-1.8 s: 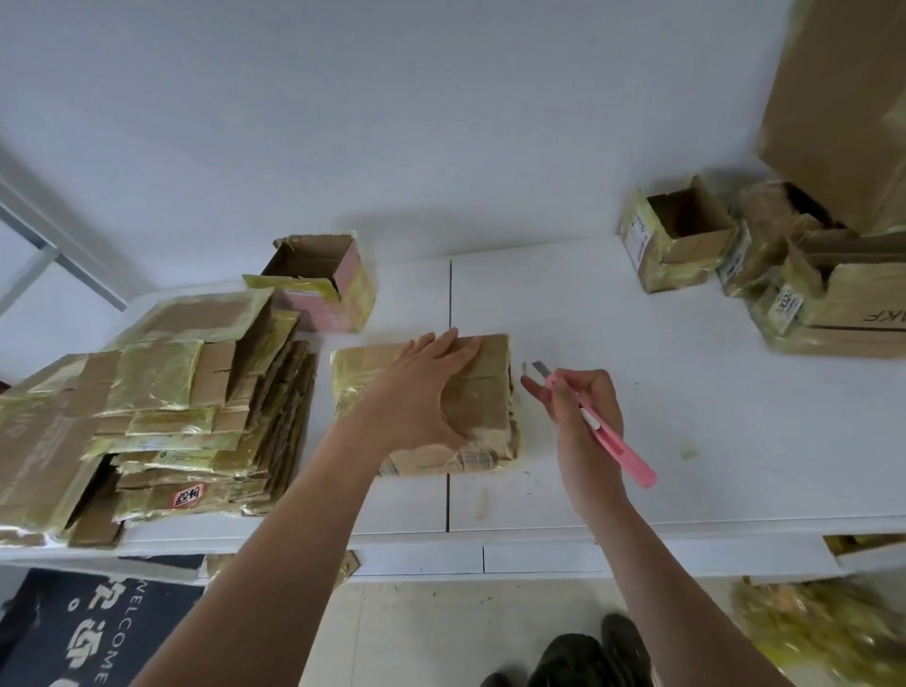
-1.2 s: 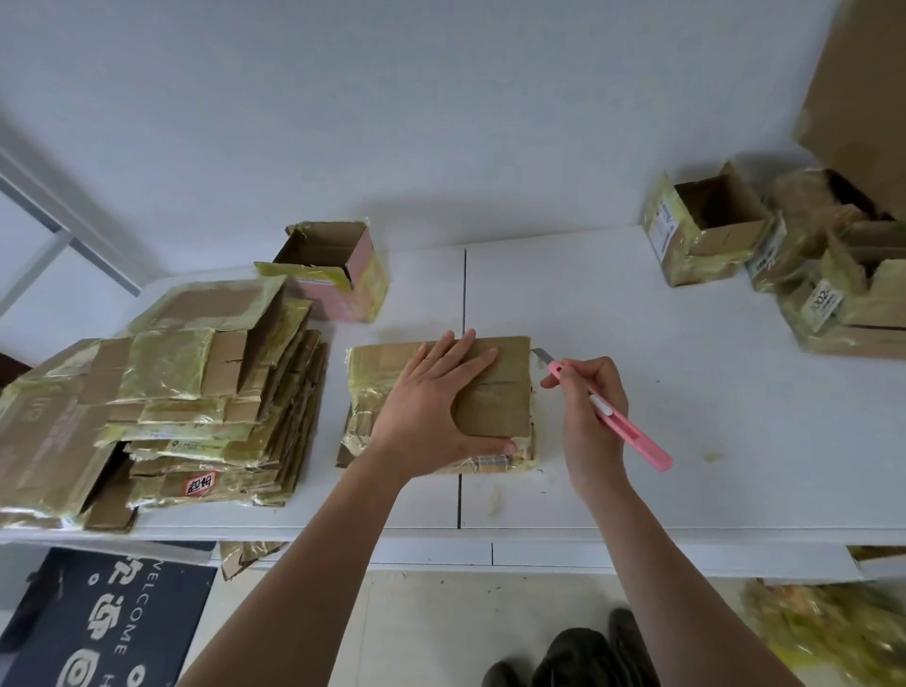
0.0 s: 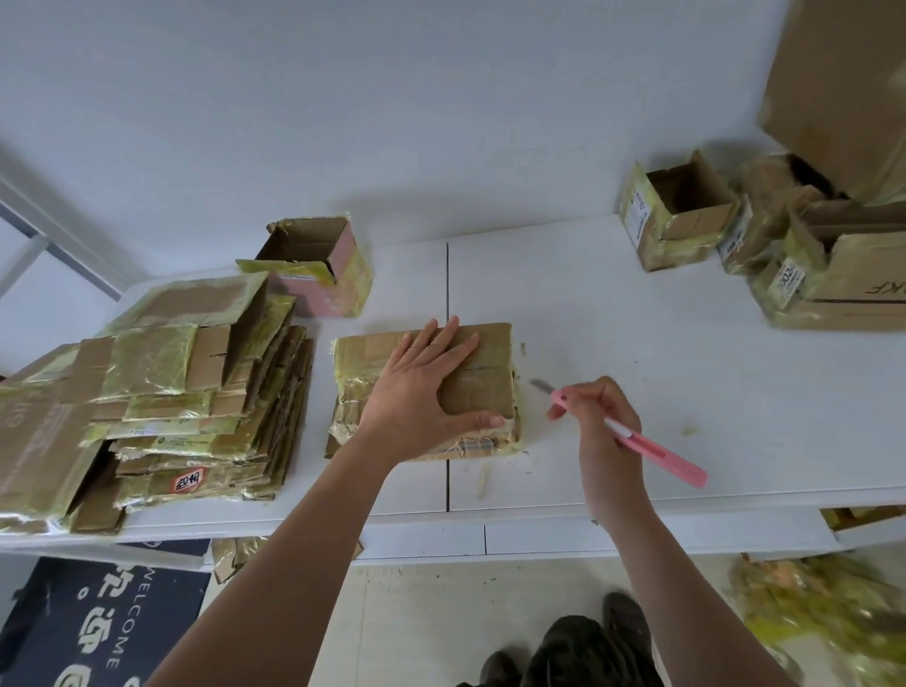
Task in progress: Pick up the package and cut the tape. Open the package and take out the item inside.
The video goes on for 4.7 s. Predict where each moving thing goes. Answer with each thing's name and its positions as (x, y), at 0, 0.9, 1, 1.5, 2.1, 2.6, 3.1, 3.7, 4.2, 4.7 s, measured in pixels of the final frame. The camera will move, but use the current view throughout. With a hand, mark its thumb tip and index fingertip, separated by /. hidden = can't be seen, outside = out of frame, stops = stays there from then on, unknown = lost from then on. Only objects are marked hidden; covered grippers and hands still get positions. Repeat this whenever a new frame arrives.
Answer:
brown taped cardboard box with blue print: (425, 392) (425, 391) (426, 393) (423, 390) (428, 429) (405, 424) (403, 425) (410, 424) (415, 410) (422, 433)
pink utility knife: (626, 436) (601, 421) (605, 431) (685, 445) (609, 400) (478, 496) stops
left hand: (507, 416)/(476, 326) (505, 417)/(475, 327) (504, 418)/(475, 328) (459, 364)/(451, 319) (409, 346)/(377, 393) (375, 382)/(368, 406) (367, 389)/(357, 423) (369, 391)/(355, 426) (377, 379)/(379, 390) (381, 374)/(356, 329)
right hand: (561, 394)/(559, 407) (538, 383)/(541, 396) (540, 390)/(543, 404) (584, 391)/(589, 398) (542, 391)/(540, 361) (413, 389)/(423, 338) (383, 396)/(422, 354) (430, 357)/(435, 350) (385, 337)/(436, 264) (380, 347)/(438, 294)

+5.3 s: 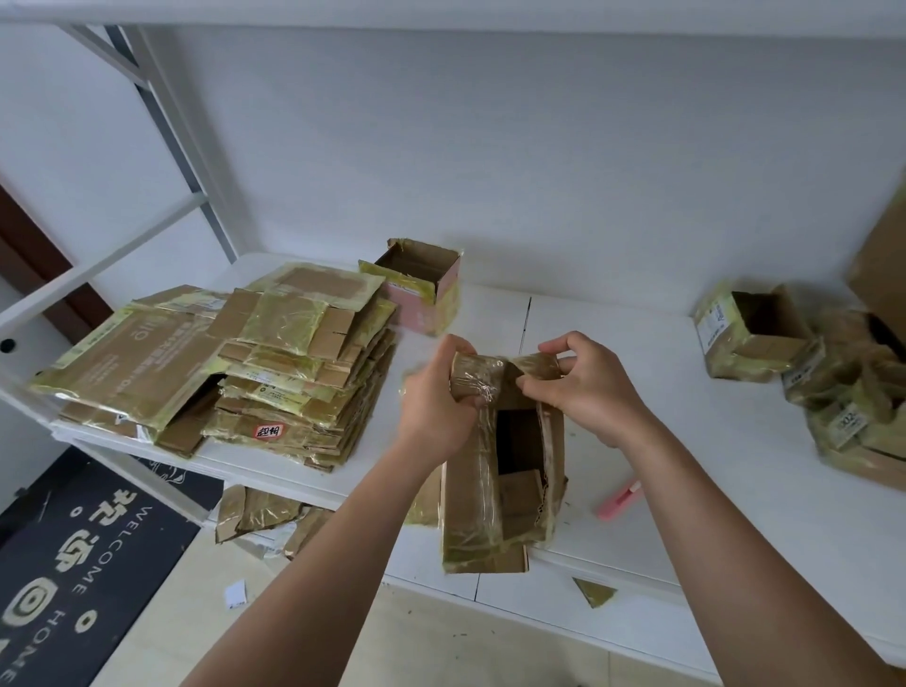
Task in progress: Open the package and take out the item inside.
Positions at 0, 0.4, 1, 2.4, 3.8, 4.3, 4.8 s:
brown taped cardboard box with blue print: (498, 456) (494, 448) (479, 462) (504, 424) (526, 356) (520, 379) (518, 433)
left hand: (474, 401)/(473, 359) (471, 378)/(463, 339) (485, 422)/(466, 386) (495, 407)/(460, 361) (459, 382)/(468, 356) (472, 386)/(404, 348) (381, 453)/(413, 424)
right hand: (516, 382)/(536, 351) (560, 373)/(550, 362) (525, 399)/(539, 370) (514, 429)/(528, 393) (566, 416)/(580, 395) (585, 406)/(602, 365) (616, 457)/(555, 405)

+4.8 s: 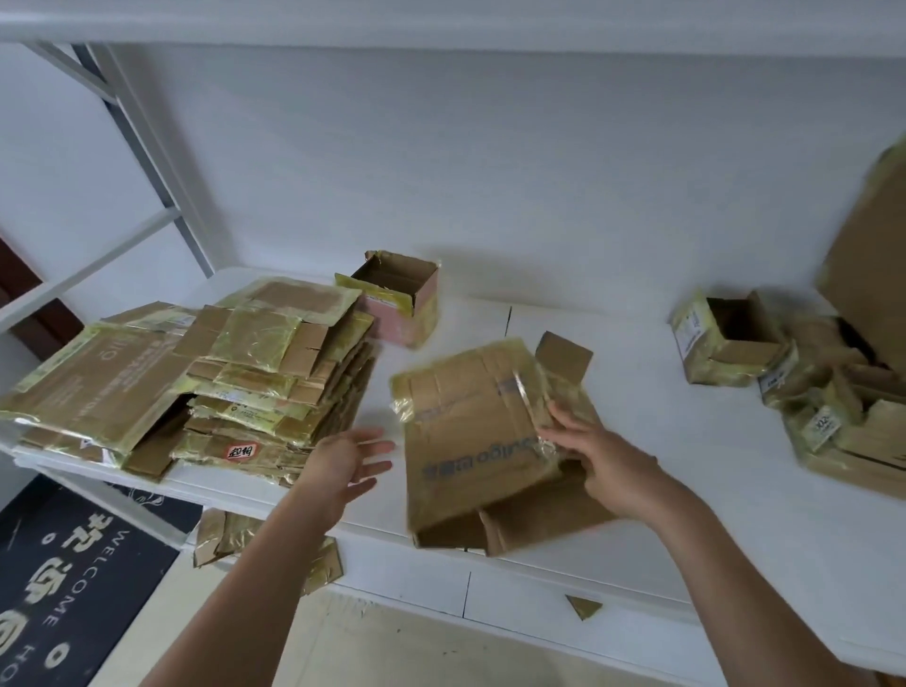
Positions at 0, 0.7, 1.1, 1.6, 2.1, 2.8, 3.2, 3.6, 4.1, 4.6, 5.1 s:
brown taped cardboard box with blue print: (495, 446) (487, 466) (488, 463) (490, 464) (489, 462) (439, 313) (322, 295) (102, 329) (103, 366) (136, 376) (152, 381)
left hand: (356, 472)/(390, 440) (449, 506)/(432, 449) (462, 462)/(447, 420) (458, 466)/(442, 424) (409, 465)/(385, 433) (344, 344)/(320, 331) (230, 348)/(154, 312) (34, 377)/outside (55, 406)/(27, 374) (112, 407)/(120, 365) (126, 417)/(132, 371)
right hand: (594, 469)/(531, 418) (491, 458)/(505, 416) (491, 459)/(503, 420) (490, 479)/(500, 433) (492, 481)/(502, 434) (483, 368)/(562, 329) (392, 336)/(432, 277) (172, 325)/(195, 283) (155, 347)/(186, 320) (172, 388)/(185, 354) (146, 393)/(189, 361)

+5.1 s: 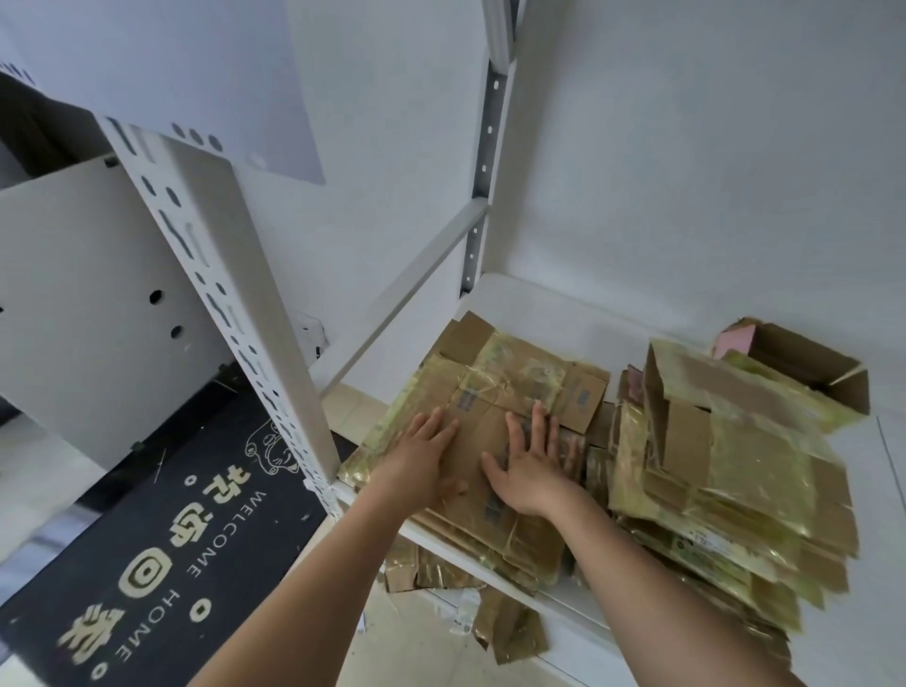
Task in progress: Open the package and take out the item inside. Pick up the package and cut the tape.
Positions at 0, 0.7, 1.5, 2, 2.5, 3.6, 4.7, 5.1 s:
brown taped cardboard box with blue print: (481, 432) (498, 445) stops
small pink and yellow box: (793, 371) (793, 371) (793, 371) (832, 407) outside outside outside outside
left hand: (468, 481)/(457, 413) (484, 411)/(477, 398) outside/(883, 417) (897, 497)/(859, 429) outside outside outside outside
right hand: (481, 450)/(511, 410) (575, 408)/(563, 370) (897, 451)/(877, 404) (893, 447)/(888, 460) outside outside outside outside

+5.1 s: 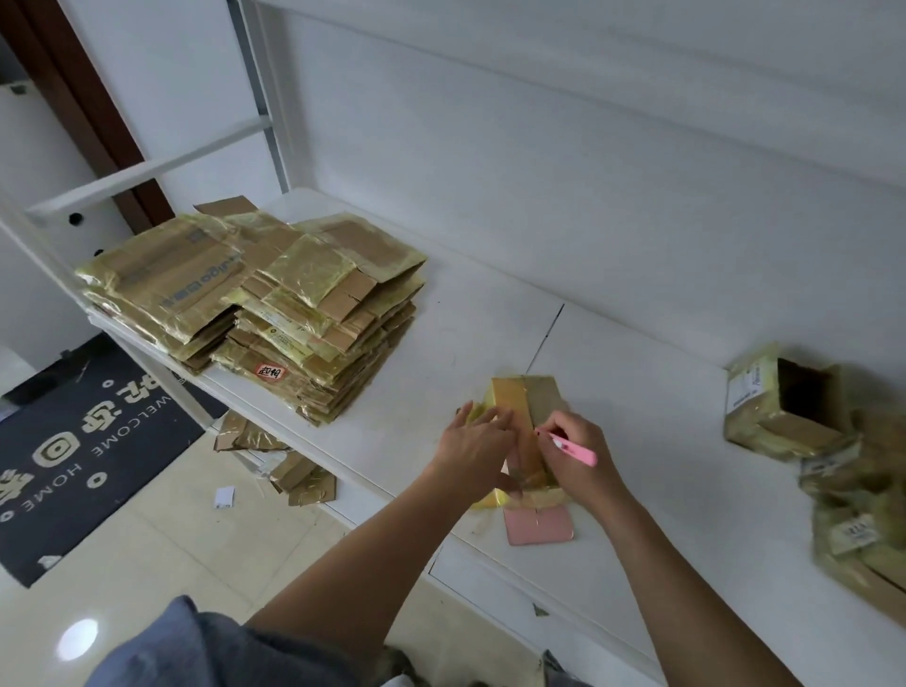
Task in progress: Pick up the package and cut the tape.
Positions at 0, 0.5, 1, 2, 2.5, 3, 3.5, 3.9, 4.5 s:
pink utility knife: (569, 448) (697, 549) (665, 522) (644, 525) (639, 571) (615, 490) (653, 539) (663, 519) (640, 491)
small pink and yellow box: (524, 446) (536, 453) (547, 467) (536, 474) (536, 473) (523, 474) (504, 494) (525, 510) (525, 511)
left hand: (520, 489)/(518, 425) (559, 479)/(507, 443) (533, 483)/(539, 419) (524, 462)/(535, 434) (513, 464)/(531, 435) (469, 451)/(518, 439) (552, 502)/(509, 422) (535, 526)/(549, 480) (536, 522)/(551, 483)
right hand: (539, 435)/(545, 447) (636, 508)/(637, 516) (625, 474)/(626, 481) (612, 482)/(612, 496) (597, 524)/(602, 540) (601, 455)/(600, 464) (626, 494)/(623, 492) (618, 480)/(616, 487) (596, 461)/(595, 470)

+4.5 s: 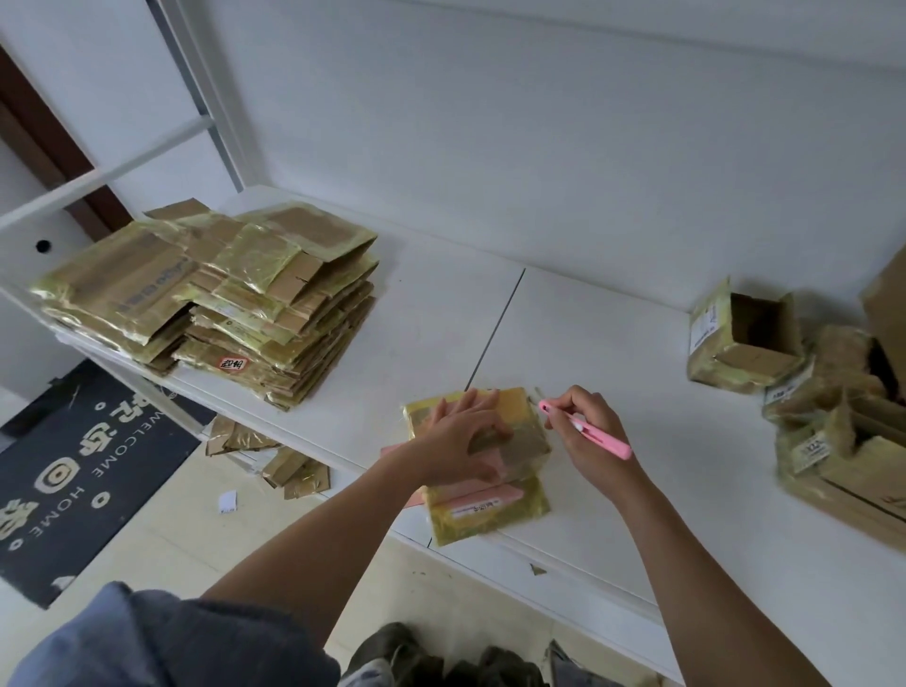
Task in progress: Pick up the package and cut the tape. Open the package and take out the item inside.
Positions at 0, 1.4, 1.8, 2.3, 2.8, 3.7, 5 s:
pink utility knife: (583, 428) (619, 484) (611, 480) stops
small pink and yellow box: (476, 460) (470, 447) (456, 442) (452, 443) (462, 442) (486, 443) (456, 430)
left hand: (498, 474)/(511, 436) (476, 394)/(472, 377) (441, 414)/(422, 438) (433, 417)/(420, 428) (433, 415)/(425, 397) (425, 404)/(438, 406) (383, 423)/(386, 412)
right hand: (550, 409)/(549, 417) (630, 486)/(626, 444) (482, 413)/(493, 394) (459, 417)/(479, 422) (481, 445)/(497, 424) (507, 402)/(516, 342) (487, 476)/(463, 458)

